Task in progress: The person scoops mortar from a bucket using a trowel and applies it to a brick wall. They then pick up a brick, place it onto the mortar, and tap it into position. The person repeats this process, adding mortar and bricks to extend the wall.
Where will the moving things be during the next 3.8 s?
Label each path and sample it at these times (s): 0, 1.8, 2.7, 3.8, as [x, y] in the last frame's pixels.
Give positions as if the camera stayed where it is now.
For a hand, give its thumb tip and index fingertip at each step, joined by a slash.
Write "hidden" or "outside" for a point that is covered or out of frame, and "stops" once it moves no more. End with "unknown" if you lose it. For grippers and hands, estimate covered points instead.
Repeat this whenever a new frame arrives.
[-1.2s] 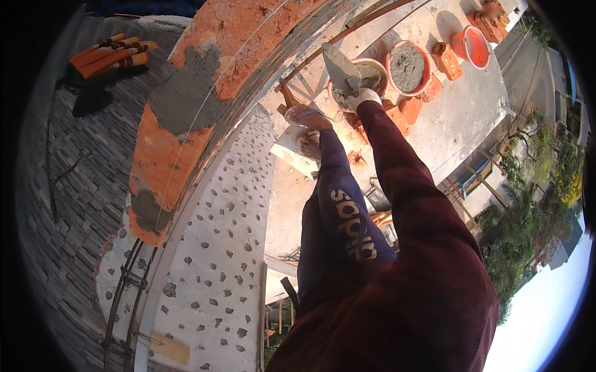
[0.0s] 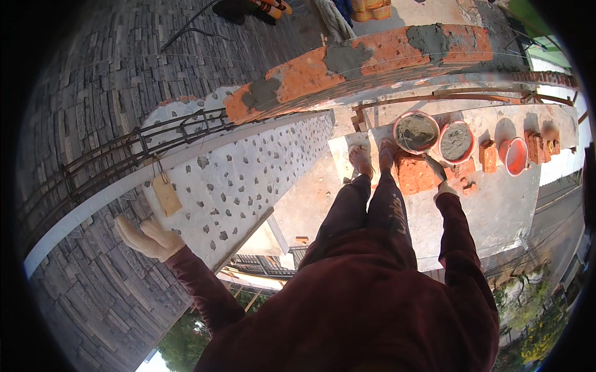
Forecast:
metal trowel with wooden handle: [435, 167] [421, 135] [413, 144] [385, 160]
orange plastic mortar bucket: [416, 132] [416, 132] [414, 136] [358, 154]
left hand: [150, 221]/[127, 214] [355, 188]/[350, 166] [397, 129]/[392, 130] [319, 169]/[329, 173]
right hand: [439, 193]/[444, 184] [423, 151]/[425, 151] [415, 154]/[415, 154] [426, 181]/[414, 174]

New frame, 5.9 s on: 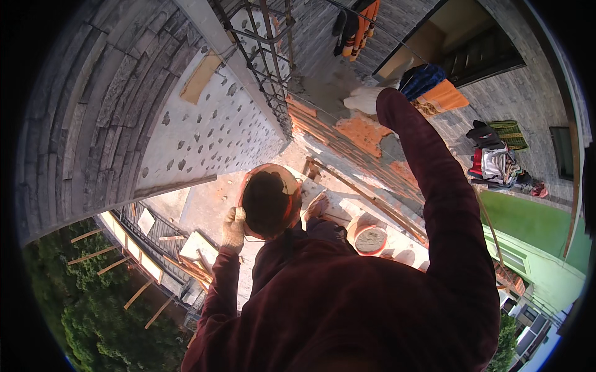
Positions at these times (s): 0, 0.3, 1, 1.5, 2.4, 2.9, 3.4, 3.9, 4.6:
metal trowel with wooden handle: [331, 97] [332, 99] [345, 105] [358, 95] [349, 88] [360, 93] [377, 111] [340, 132] [289, 174]
orange plastic mortar bucket: [269, 201] [273, 207] [277, 200] [281, 204] [264, 215] [268, 207] [275, 203] [279, 201] [284, 176]
left hand: [239, 208]/[244, 217] [245, 213]/[250, 218] [247, 207]/[252, 214] [254, 209]/[257, 215] [239, 223]/[244, 228] [242, 215]/[247, 223] [252, 209]/[254, 217] [252, 203]/[254, 209] [252, 162]/[249, 174]
right hand: [345, 105]/[358, 107] [351, 103]/[365, 109] [366, 117]/[372, 123] [376, 107]/[383, 106] [363, 89]/[371, 98] [374, 101]/[375, 95] [389, 146]/[392, 135] [349, 159]/[355, 152] [320, 195]/[321, 177]

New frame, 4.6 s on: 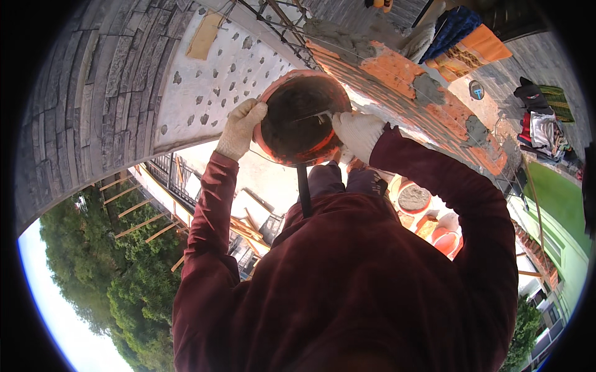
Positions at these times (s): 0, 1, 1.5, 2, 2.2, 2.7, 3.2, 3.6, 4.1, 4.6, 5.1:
metal trowel with wooden handle: [312, 118] [317, 147] [348, 133] [411, 65] [413, 54] [421, 80] [354, 103] [356, 95] [312, 140] [322, 149] [448, 100]
orange plastic mortar bucket: [302, 118] [311, 123] [309, 118] [321, 124] [318, 129] [319, 135] [312, 137] [297, 127] [289, 124] [302, 120] [316, 125]
left hand: [264, 107]/[265, 119] [282, 132]/[279, 148] [273, 131]/[281, 143] [287, 133]/[295, 145] [284, 140]/[291, 152] [284, 141]/[290, 154] [278, 130]/[283, 142] [265, 120]/[270, 131] [255, 120]/[257, 135] [264, 133]/[272, 143] [272, 130]/[278, 142]
right hand: [347, 139]/[346, 119] [348, 180]/[350, 173] [390, 169]/[389, 165] [427, 101]/[430, 88] [428, 96]/[433, 88] [439, 93]/[444, 99] [404, 127]/[400, 113] [387, 140]/[392, 124] [338, 167]/[351, 160] [352, 174]/[351, 173] [458, 143]/[460, 137]

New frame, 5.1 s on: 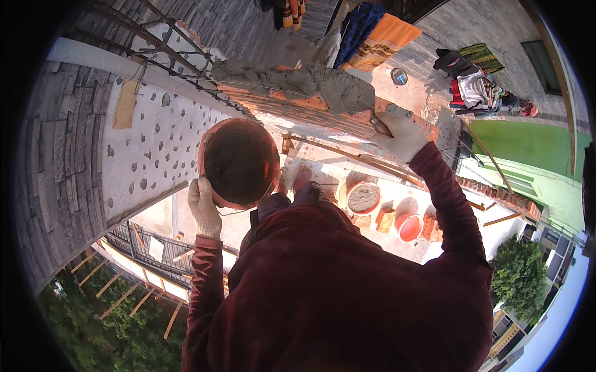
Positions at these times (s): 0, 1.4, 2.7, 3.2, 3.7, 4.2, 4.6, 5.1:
metal trowel with wooden handle: [357, 100] [256, 127] [243, 170] [260, 162] [244, 180] [278, 139] [317, 83] [301, 77]
orange plastic mortar bucket: [239, 163] [239, 159] [230, 156] [229, 164] [229, 158] [227, 157] [222, 171] [231, 172]
left hand: [201, 178]/[210, 188] [195, 155]/[202, 168] [184, 162]/[190, 174] [196, 164]/[200, 171] [205, 170]/[209, 182] [193, 177]/[204, 184] [192, 188]/[202, 197] [202, 186]/[209, 195]
right hand: [377, 136]/[377, 130] [291, 154]/[285, 127] [288, 179]/[279, 162] [302, 178]/[311, 171] [274, 199]/[281, 197] [330, 159]/[322, 156] [331, 105]/[335, 96] [330, 80]/[338, 90]

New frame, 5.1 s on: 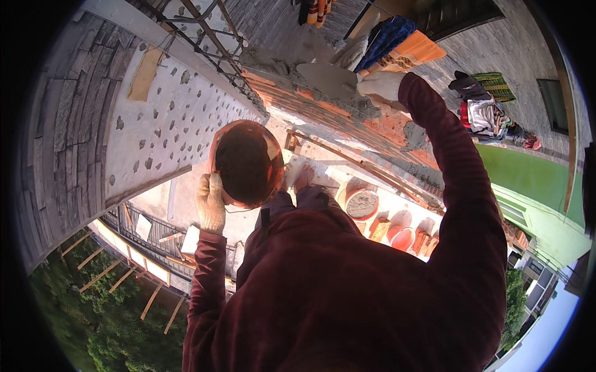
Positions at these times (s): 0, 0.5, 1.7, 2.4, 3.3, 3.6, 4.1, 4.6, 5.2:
metal trowel with wooden handle: [333, 80] [365, 100] [393, 117] [365, 132] [331, 80] [387, 106] [286, 119] [278, 102] [279, 157]
orange plastic mortar bucket: [247, 164] [273, 149] [273, 149] [234, 163] [256, 157] [256, 159] [254, 146] [244, 143] [276, 151]
left hand: [214, 174]/[221, 185] [243, 154]/[248, 165] [241, 154]/[244, 165] [206, 168]/[211, 175] [234, 164]/[231, 169] [230, 158]/[228, 164] [219, 135]/[212, 147] [217, 124]/[204, 133] [248, 135]/[237, 138]
right hand: [363, 89]/[368, 99] [390, 109]/[394, 117] [411, 152]/[412, 142] [379, 160]/[382, 155] [343, 94]/[348, 91] [398, 132]/[401, 126] [342, 154]/[341, 138] [311, 143]/[311, 129] [316, 187]/[319, 181]

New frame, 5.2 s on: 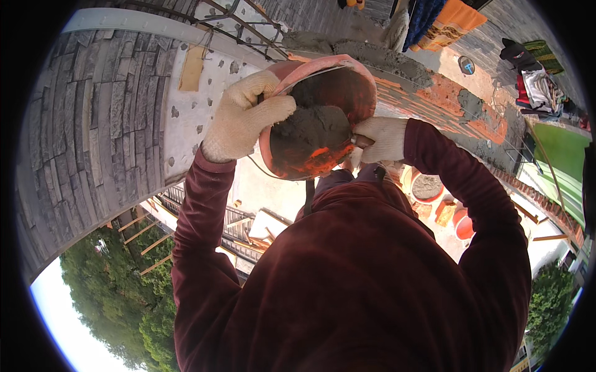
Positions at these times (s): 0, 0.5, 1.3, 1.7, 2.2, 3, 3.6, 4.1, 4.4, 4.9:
metal trowel with wooden handle: [328, 128] [337, 135] [468, 104] [459, 99] [463, 100] [265, 91] [288, 113] [263, 92] [281, 98] [294, 85]
orange plastic mortar bucket: [315, 116] [321, 106] [300, 133] [311, 128] [314, 127] [283, 111] [270, 107] [273, 113] [273, 115] [269, 107]
left hand: [286, 104]/[276, 108] [279, 115]/[278, 126] [261, 137]/[263, 150] [275, 132]/[276, 142] [275, 130]/[274, 140] [228, 106]/[228, 116] [205, 102]/[209, 107] [211, 105]/[217, 110] [209, 108]/[217, 111] [214, 104]/[220, 113]
right hand: [367, 156]/[371, 151] [377, 169]/[371, 169] [467, 127]/[468, 120] [475, 127]/[475, 134] [483, 122]/[487, 135] [324, 104]/[313, 83] [345, 109]/[327, 89] [338, 99]/[313, 78] [354, 97]/[331, 75] [350, 98]/[331, 71]

